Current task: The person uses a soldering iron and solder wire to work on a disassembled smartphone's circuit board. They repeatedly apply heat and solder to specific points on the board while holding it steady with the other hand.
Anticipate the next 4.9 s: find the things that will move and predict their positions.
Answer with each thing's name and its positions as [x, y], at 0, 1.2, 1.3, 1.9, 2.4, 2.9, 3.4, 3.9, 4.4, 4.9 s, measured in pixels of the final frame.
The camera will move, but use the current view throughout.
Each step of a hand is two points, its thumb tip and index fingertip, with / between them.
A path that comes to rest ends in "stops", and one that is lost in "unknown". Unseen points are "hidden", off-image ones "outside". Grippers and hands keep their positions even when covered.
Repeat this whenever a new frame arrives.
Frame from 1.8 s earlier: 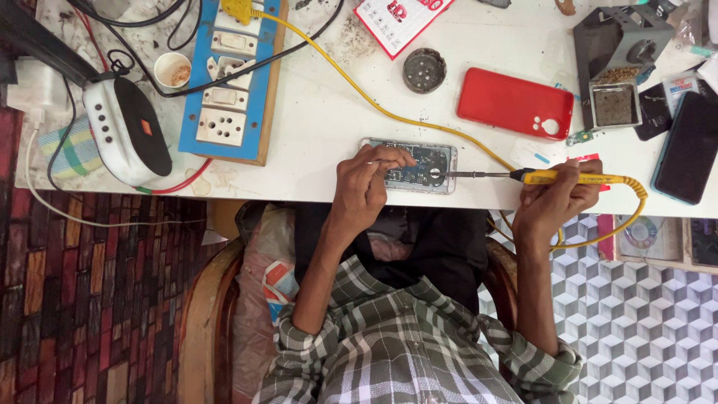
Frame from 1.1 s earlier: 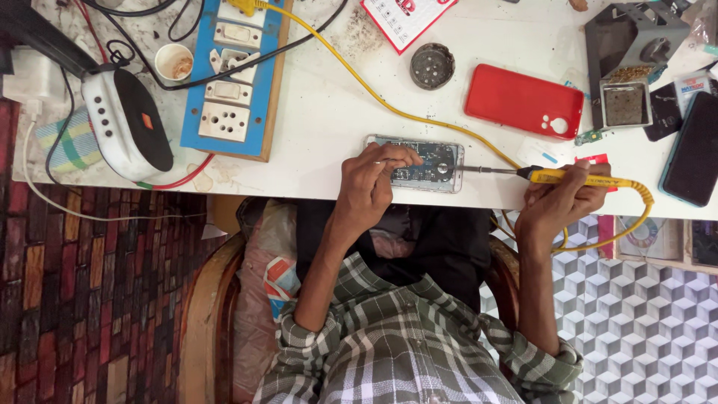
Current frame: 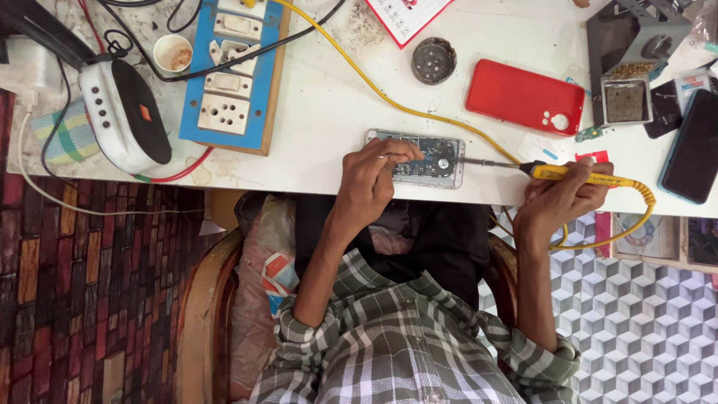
yellow soldering iron: [552, 172] [556, 178] [564, 176] [584, 159] [586, 161] [569, 188] [565, 219] [567, 223] [557, 200] [562, 220]
round perforated metal cap: [433, 61] [433, 61] [433, 61] [433, 61] [440, 66] [466, 115] [455, 134] [457, 156] [460, 171] [441, 170]
thin metal tweezers: [389, 155] [402, 133] [399, 130] [414, 81] [430, 58] [436, 116] [443, 189] [438, 212] [436, 220] [425, 222]
left hand: [390, 155]/[407, 154] [412, 133]/[428, 136] [409, 134]/[424, 134] [423, 102]/[412, 80] [450, 98]/[424, 51] [469, 143]/[461, 84] [456, 159]/[448, 119] [455, 183]/[439, 143] [457, 195]/[443, 152] [446, 194]/[422, 156]
right hand: [592, 159]/[575, 172] [604, 175]/[583, 185] [610, 178]/[588, 182] [607, 174]/[593, 168] [611, 168]/[595, 165] [584, 204]/[587, 192] [579, 231]/[597, 227] [602, 221]/[595, 216] [591, 198]/[565, 201] [594, 229]/[584, 218]

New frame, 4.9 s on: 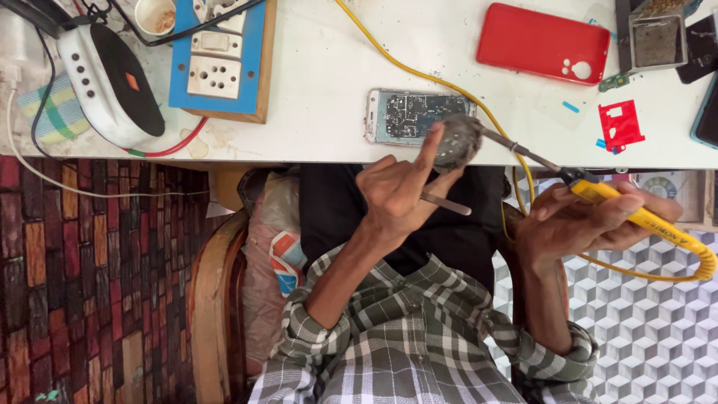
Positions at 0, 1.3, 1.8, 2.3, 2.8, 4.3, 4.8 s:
yellow soldering iron: [595, 193] [540, 210] [598, 154] [589, 140] [693, 80] hidden hidden
round perforated metal cap: [455, 141] [432, 145] [337, 92] [317, 86] stops
thin metal tweezers: [438, 201] [421, 201] [337, 112] [321, 139] [318, 136] hidden hidden
left hand: [461, 168]/[434, 127] [443, 170]/[405, 131] [366, 112]/[309, 87] [337, 128]/[289, 92] [324, 120]/[291, 81] outside outside
right hand: [634, 204]/[620, 190] [575, 213]/[576, 208] [642, 165]/[606, 157] [630, 151]/[599, 139] outside/[698, 90] [506, 211]/[515, 231] [501, 212]/[508, 229]

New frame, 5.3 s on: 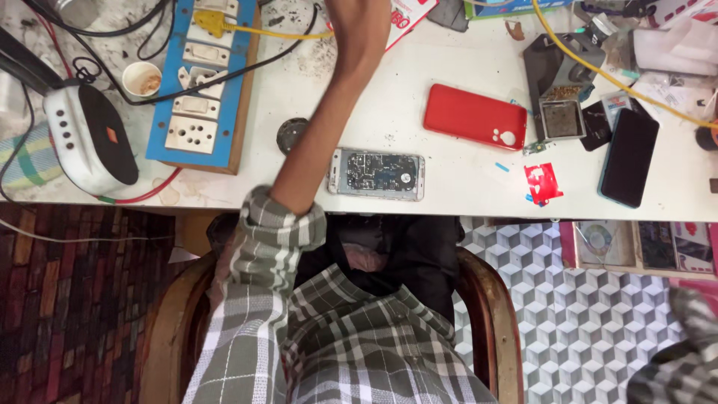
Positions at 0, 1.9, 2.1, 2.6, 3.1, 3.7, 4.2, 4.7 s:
yellow soldering iron: hidden hidden [717, 179] [542, 155] [516, 161] [536, 171] [531, 178] [528, 172]
thin metal tweezers: hidden hidden hidden [375, 82] [347, 137] [378, 138] [392, 124] [397, 137]
left hand: outside outside [396, 47]/[395, 15] [380, 86]/[397, 94] [351, 142]/[373, 139] [375, 134]/[396, 134] [397, 122]/[414, 134] [401, 140]/[412, 138]
right hand: [458, 250]/[463, 263] [703, 206]/[696, 215] outside [570, 148]/[547, 150] [545, 147]/[528, 155] [569, 166]/[548, 168] [568, 170]/[544, 174] [566, 170]/[545, 174]

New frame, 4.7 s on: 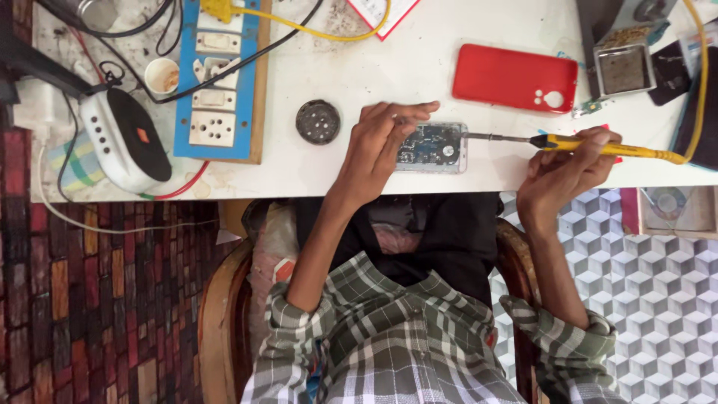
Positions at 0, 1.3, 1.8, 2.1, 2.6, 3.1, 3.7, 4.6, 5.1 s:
yellow soldering iron: [563, 144] [552, 153] [548, 155] [549, 156] [549, 155] [549, 140] [541, 145] [528, 143] [534, 147]
thin metal tweezers: [404, 121] [368, 133] [385, 131] [386, 135] [381, 133] [375, 130] [382, 140] stops
left hand: [408, 126]/[421, 121] [377, 133]/[388, 118] [393, 135]/[400, 129] [392, 138]/[407, 137] [384, 136]/[396, 145] [384, 132]/[391, 135] [383, 146]/[396, 143] stops
right hand: [609, 140]/[584, 144] [589, 150]/[574, 151] [590, 148]/[570, 154] [589, 149]/[571, 153] [590, 147]/[574, 154] [590, 138]/[570, 143] [571, 133]/[556, 144] [559, 129]/[545, 141] [564, 133]/[551, 145]

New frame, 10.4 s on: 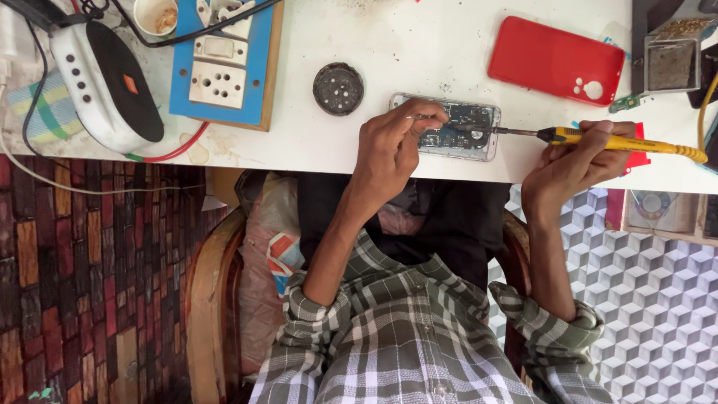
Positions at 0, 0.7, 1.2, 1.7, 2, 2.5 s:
yellow soldering iron: [571, 137] [568, 134] [578, 130] [594, 145] [591, 142] [585, 138]
thin metal tweezers: [420, 117] [421, 115] [428, 109] [426, 101] [416, 107] [365, 79]
left hand: [414, 119]/[434, 114] [418, 115]/[435, 111] [420, 115]/[443, 109] [419, 106]/[428, 111] [418, 109]/[427, 118] [377, 78]/[394, 83]
right hand: [609, 127]/[588, 138] [608, 124]/[590, 130] [614, 125]/[595, 134] [640, 136]/[606, 143] [636, 134]/[606, 143] [623, 127]/[619, 121]

